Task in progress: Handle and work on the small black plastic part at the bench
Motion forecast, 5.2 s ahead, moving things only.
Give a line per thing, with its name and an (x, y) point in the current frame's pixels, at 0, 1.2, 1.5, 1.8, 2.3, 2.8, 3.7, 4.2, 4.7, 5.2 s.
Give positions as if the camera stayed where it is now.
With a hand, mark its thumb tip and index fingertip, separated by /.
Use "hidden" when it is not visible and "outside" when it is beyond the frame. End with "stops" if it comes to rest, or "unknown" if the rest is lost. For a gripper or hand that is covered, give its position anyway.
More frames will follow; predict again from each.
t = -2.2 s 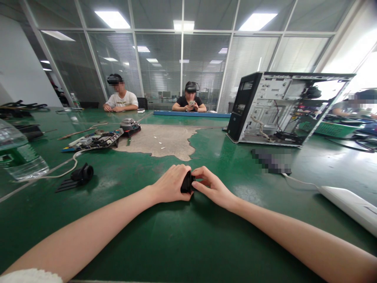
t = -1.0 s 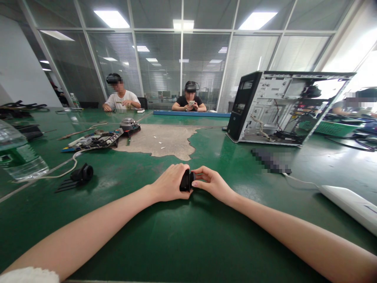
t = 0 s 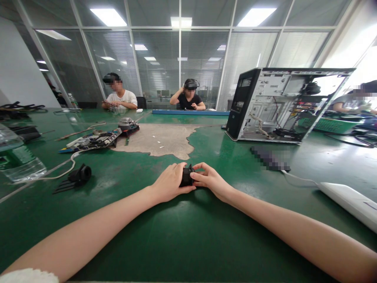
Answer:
left hand: (193, 188)/(189, 166) (194, 192)/(191, 172) stops
right hand: (191, 173)/(194, 170) (191, 180)/(192, 172) (191, 182)/(192, 174) (191, 178)/(191, 174) (192, 179)/(193, 175) (192, 184)/(192, 176) (192, 181)/(191, 174) stops

